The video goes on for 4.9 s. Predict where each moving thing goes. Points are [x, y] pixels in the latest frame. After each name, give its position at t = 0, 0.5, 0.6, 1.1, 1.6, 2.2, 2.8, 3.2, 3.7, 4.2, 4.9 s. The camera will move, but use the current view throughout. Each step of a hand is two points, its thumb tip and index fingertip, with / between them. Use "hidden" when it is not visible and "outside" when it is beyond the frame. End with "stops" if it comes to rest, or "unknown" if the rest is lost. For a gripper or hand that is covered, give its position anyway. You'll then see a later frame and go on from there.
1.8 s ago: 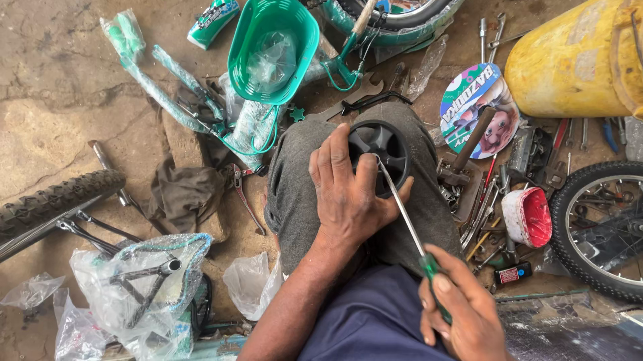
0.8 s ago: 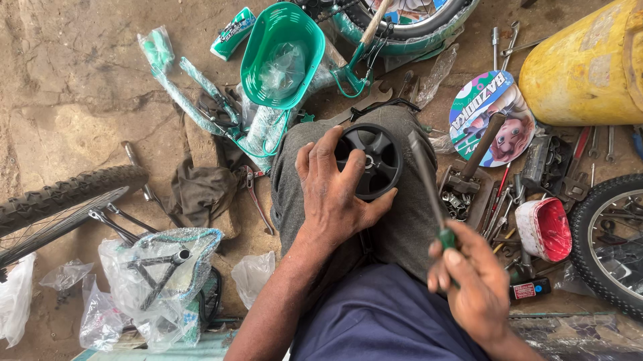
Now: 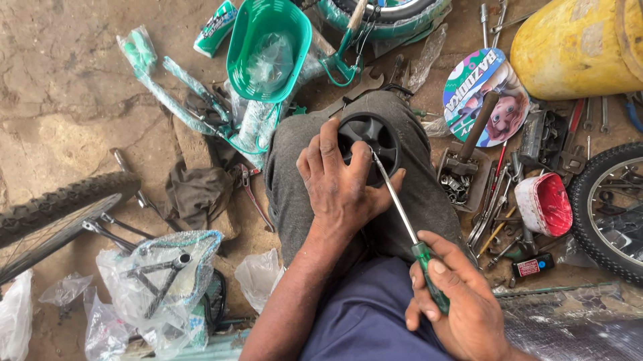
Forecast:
long screwdriver with green handle: [412, 234] [396, 237] [395, 234] [391, 212] [401, 231] [413, 217] [408, 227] [404, 228] [422, 230] [415, 223] [416, 218]
black training wheel with bracket: [366, 149] [366, 145] [366, 143] [365, 137] [364, 143] [366, 139] stops
left hand: [400, 175]/[362, 151] [398, 167]/[359, 149] [398, 168]/[358, 147] [397, 167]/[357, 140] [396, 165]/[357, 146] [400, 156]/[360, 127] [397, 161]/[358, 138] stops
right hand: [437, 267]/[416, 238] [418, 269]/[398, 237] [416, 267]/[396, 237] [414, 245]/[394, 216] [424, 257]/[404, 228] [432, 240]/[409, 214] [425, 250]/[408, 223] [412, 247]/[402, 215] [437, 260]/[422, 227] [428, 248]/[417, 219] [431, 248]/[422, 218]

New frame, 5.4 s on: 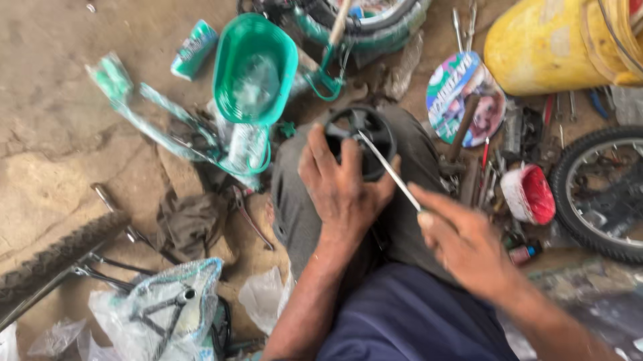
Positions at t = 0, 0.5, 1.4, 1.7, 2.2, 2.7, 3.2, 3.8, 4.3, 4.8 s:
long screwdriver with green handle: [413, 201] [463, 165] [441, 133] [439, 131] [432, 126] [429, 129] [431, 126] [420, 128] [419, 134] [450, 121]
right hand: [423, 219]/[411, 190] [486, 199]/[474, 165] [486, 158]/[452, 124] [483, 156]/[452, 123] [503, 150]/[443, 114] [494, 157]/[449, 123] [492, 153]/[452, 120] [496, 147]/[439, 114] [479, 147]/[445, 124] [480, 133]/[459, 113]

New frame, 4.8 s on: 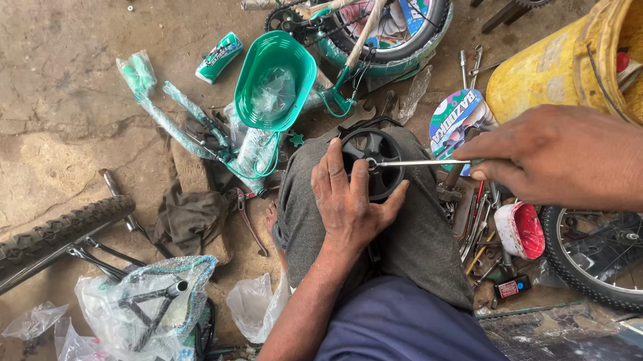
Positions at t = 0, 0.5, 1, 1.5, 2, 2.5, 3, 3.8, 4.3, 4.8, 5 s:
long screwdriver with green handle: [455, 161] [437, 152] [452, 159] [439, 146] [435, 164] [431, 179] [438, 170] [454, 167] [444, 181] [436, 187] [434, 184]
black training wheel with bracket: [371, 164] [368, 163] [367, 166] [372, 168] [370, 176] [371, 176] [373, 176] stops
left hand: [402, 184]/[363, 162] [400, 183]/[365, 164] [398, 185]/[363, 168] [403, 191]/[357, 147] [409, 188]/[367, 155] [395, 172]/[362, 163] [394, 173]/[370, 163] [399, 184]/[361, 146] [394, 184]/[360, 153] [403, 188]/[367, 142] [407, 188]/[369, 140]
right hand: [482, 177]/[464, 156] [495, 163]/[444, 140] [469, 159]/[456, 152] [488, 153]/[449, 137] [478, 177]/[439, 157] [518, 200]/[450, 172] [467, 186]/[438, 170] [489, 189]/[458, 158] [518, 198]/[453, 174] [513, 215]/[458, 180] [498, 212]/[448, 175]

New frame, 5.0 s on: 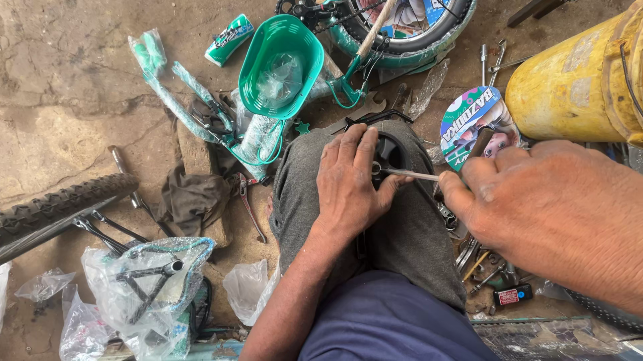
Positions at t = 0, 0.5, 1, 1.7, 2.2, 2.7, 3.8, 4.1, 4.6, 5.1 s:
long screwdriver with green handle: [435, 178] [444, 183] [436, 182] [429, 173] [417, 176] [442, 176] [429, 169] [425, 174] [411, 181] [449, 156]
black training wheel with bracket: [377, 167] [377, 165] [376, 165] [382, 162] [389, 166] [383, 172] [389, 164] [389, 164] [390, 165] [386, 182]
left hand: [408, 180]/[373, 127] [408, 184]/[371, 127] [413, 188]/[373, 127] [406, 195]/[392, 118] [411, 183]/[392, 126] [417, 187]/[390, 124] [409, 180]/[388, 123] [406, 179]/[388, 122] [404, 166]/[384, 128] [400, 175]/[387, 123]
right hand: [499, 211]/[451, 169] [503, 213]/[470, 182] [489, 214]/[472, 189] [478, 218]/[478, 191] [472, 226]/[470, 201] [491, 203]/[468, 162] [483, 208]/[478, 187] [493, 207]/[493, 190] [454, 225]/[457, 208] [518, 199]/[473, 149]

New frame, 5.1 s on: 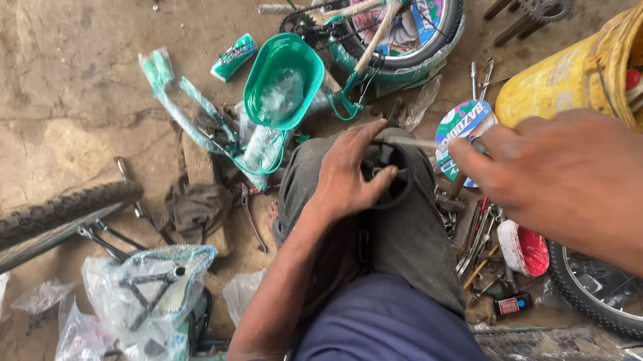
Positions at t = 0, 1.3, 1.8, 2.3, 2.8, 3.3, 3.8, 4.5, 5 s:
long screwdriver with green handle: [440, 146] [448, 175] [443, 178] [414, 157] [456, 161] [453, 174] [430, 160] [408, 147] [408, 147]
black training wheel with bracket: [381, 174] [370, 167] [364, 169] [373, 176] [373, 172] [412, 187] [308, 90] [291, 101] [303, 106]
left hand: [395, 168]/[382, 117] [396, 173]/[372, 134] [399, 173]/[369, 130] [386, 145]/[372, 140] [366, 155]/[363, 129] [402, 194]/[380, 160] [284, 94]/[282, 84] [258, 112]/[275, 116] [269, 113]/[286, 127]
right hand: [506, 185]/[463, 139] [501, 205]/[483, 176] [478, 200]/[472, 177] [426, 165]/[418, 156] [487, 180]/[475, 158] [454, 140]/[441, 131] [344, 111]/[342, 107] [314, 159]/[316, 155] [335, 128]/[336, 121]

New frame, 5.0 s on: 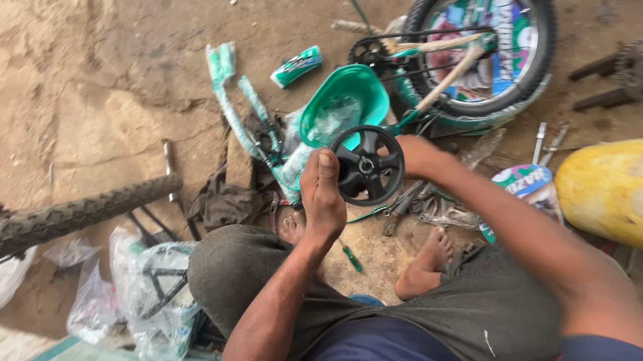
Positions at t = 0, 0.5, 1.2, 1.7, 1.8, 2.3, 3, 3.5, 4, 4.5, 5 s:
black training wheel with bracket: [366, 165] [418, 156] [447, 163] [432, 177] [433, 167] [452, 173] [561, 141] [547, 195] stops
teal star-shaped hub cap: hidden hidden [439, 162] [429, 175] [430, 164] [447, 172] [559, 139] [549, 197] stops
round Bazooka cartoon wheel cover: [524, 198] [524, 198] [524, 198] [524, 198] [524, 198] [524, 198] [524, 198] [524, 198] [524, 198] [538, 203] [616, 295]
left hand: [328, 156]/[338, 168] [387, 138]/[386, 144] [407, 139]/[407, 149] [390, 144]/[391, 158] [387, 142]/[391, 155] [405, 132]/[403, 140] [437, 175]/[424, 162] [484, 204]/[477, 185] [478, 210]/[468, 197] [470, 206]/[466, 190] [472, 211]/[463, 198]
right hand: [380, 167]/[383, 159] [409, 170]/[410, 136] [509, 150]/[503, 132] [464, 92]/[458, 80] [462, 102]/[457, 88] [433, 150]/[434, 124] [559, 149]/[578, 139] [606, 197]/[611, 186] [559, 249]/[566, 250] [539, 230]/[541, 233] outside

